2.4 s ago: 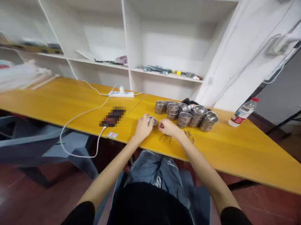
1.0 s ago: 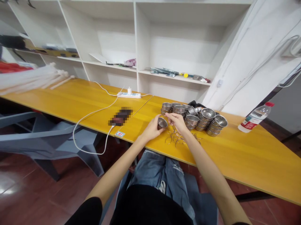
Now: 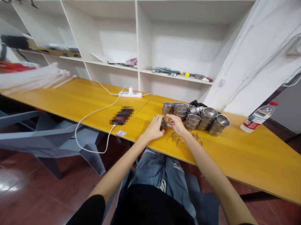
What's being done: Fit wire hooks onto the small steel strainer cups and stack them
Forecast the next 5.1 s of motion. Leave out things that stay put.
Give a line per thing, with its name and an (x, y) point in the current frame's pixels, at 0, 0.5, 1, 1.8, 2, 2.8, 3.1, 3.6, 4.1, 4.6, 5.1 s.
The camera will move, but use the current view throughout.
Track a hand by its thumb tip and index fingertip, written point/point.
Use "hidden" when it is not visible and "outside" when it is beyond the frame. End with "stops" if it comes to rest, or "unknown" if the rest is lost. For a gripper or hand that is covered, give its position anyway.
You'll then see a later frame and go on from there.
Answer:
small steel strainer cup: (163, 124) (164, 124) (163, 125) (163, 124) (162, 124) (163, 125) (161, 122) (161, 122) (163, 124) (163, 125) (149, 109)
left hand: (162, 129)/(166, 119) (163, 129)/(166, 121) (164, 130)/(165, 122) (165, 129)/(164, 120) (165, 129)/(164, 120) (165, 130)/(166, 120) (165, 126)/(161, 118) (164, 128)/(162, 118) (166, 130)/(166, 119) (167, 130)/(166, 119) (152, 114)/(147, 107)
right hand: (166, 115)/(168, 120) (166, 116)/(167, 121) (164, 118)/(166, 123) (163, 121)/(167, 125) (163, 120)/(167, 126) (165, 121)/(167, 124) (164, 121)/(164, 120) (163, 127)/(162, 125) (164, 127)/(163, 126) (163, 122)/(163, 124) (167, 119)/(169, 124)

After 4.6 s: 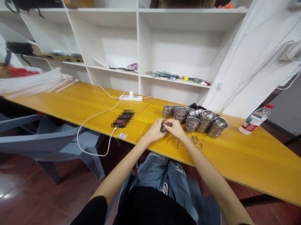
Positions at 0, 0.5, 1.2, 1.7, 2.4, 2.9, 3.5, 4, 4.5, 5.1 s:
small steel strainer cup: (163, 128) (149, 112) (149, 107) stops
small steel strainer cup: (168, 109) (168, 109) (168, 109) (168, 110) (155, 109) (159, 122) (161, 125) (161, 125) stops
curved wire hook: hidden hidden hidden hidden hidden hidden (172, 131) (174, 127) (169, 122) (168, 120)
left hand: (167, 132)/(166, 121) (152, 117)/(147, 109) (167, 114)/(169, 108) (168, 114)/(166, 111) (159, 109)/(153, 112) (163, 126)/(160, 117) (164, 129)/(162, 120) (165, 130)/(163, 120) (166, 133)/(163, 117) (169, 135)/(165, 115)
right hand: (163, 125)/(163, 126) (167, 122)/(168, 126) (170, 129)/(170, 129) (172, 129)/(170, 127) (175, 125)/(173, 125) (172, 131)/(173, 130) (173, 128)/(172, 127) (176, 125)/(173, 126) (168, 120)/(168, 121) (169, 118)/(168, 120)

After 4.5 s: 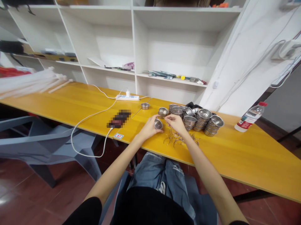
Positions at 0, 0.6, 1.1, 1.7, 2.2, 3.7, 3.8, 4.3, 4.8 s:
curved wire hook: (166, 121) (164, 119) (162, 121) (162, 122) stops
left hand: (163, 132)/(160, 116) (166, 134)/(162, 115) (167, 134)/(162, 119) (166, 133)/(162, 121) (166, 134)/(162, 121) (166, 133)/(160, 124) (166, 133)/(160, 124) (167, 135)/(162, 123) (167, 133)/(162, 115)
right hand: (165, 119)/(165, 120) (165, 117)/(165, 119) (164, 118)/(164, 121) (163, 120)/(163, 122) (162, 123)/(163, 125) (161, 126)/(161, 129) (160, 126)/(161, 129) (160, 125)/(160, 124) (160, 125)/(160, 124)

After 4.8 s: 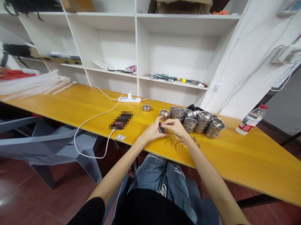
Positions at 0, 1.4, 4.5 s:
small steel strainer cup: (162, 128) (148, 106) (145, 107)
left hand: (168, 135)/(164, 117) (153, 107)/(146, 103) (136, 169)/(134, 167)
right hand: (162, 127)/(161, 126) (165, 123)/(163, 125) (243, 178)/(260, 205)

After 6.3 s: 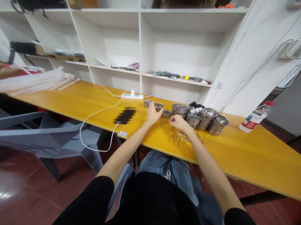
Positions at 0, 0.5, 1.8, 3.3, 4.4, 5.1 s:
small steel strainer cup: (159, 107) (158, 121) (162, 121) (163, 124) stops
curved wire hook: (170, 124) (168, 120) (164, 118) (164, 115) (165, 117) (167, 115)
left hand: (162, 108)/(157, 104) (160, 125)/(159, 113) (167, 129)/(165, 114) (165, 116)/(166, 116) (168, 117)/(167, 120) (166, 116)/(164, 116)
right hand: (171, 123)/(169, 124) (167, 117)/(166, 117) (163, 117)/(163, 119) (166, 112)/(165, 115) (167, 112)/(165, 115) (171, 109)/(168, 109)

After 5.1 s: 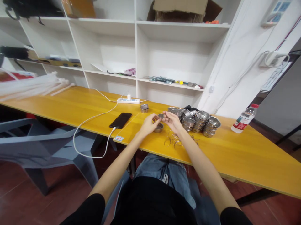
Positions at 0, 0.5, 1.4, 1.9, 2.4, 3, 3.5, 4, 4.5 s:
left hand: (161, 119)/(159, 119) (163, 132)/(161, 118) stops
right hand: (166, 112)/(164, 112) (163, 116)/(162, 116) (161, 119)/(160, 120) (161, 119)/(160, 120) (161, 119)/(160, 120) (162, 120)/(162, 122) (160, 123)/(161, 125) stops

